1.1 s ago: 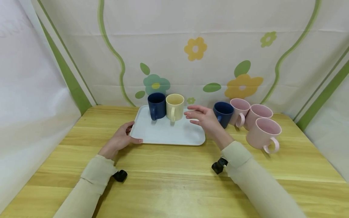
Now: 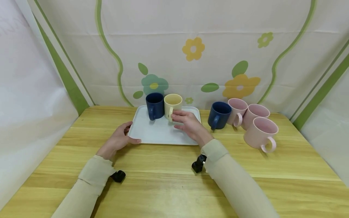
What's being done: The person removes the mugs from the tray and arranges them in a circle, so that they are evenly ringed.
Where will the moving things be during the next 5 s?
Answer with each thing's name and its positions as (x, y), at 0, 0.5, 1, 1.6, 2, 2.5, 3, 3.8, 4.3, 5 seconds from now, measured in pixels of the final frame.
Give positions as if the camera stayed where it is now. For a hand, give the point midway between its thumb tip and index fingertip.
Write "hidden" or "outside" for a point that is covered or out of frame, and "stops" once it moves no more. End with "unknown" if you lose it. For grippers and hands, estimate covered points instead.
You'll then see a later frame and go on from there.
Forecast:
pale yellow mug: (173, 107) (172, 112) (175, 118) (181, 119) (186, 119) (194, 124) (209, 129) (226, 135) (229, 133) (227, 131)
right hand: (171, 114) (171, 119) (177, 125) (187, 128) (193, 128) (203, 132) (218, 139) (234, 142) (233, 141) (227, 141)

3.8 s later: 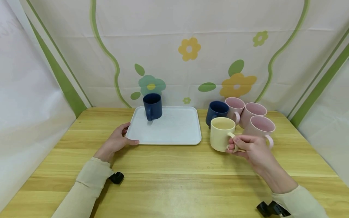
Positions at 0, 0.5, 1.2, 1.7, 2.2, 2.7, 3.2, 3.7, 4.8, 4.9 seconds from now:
right hand: (231, 141) (231, 140) (225, 140) (224, 139) (231, 134) (215, 124) (191, 120) (171, 118) (156, 115) unknown

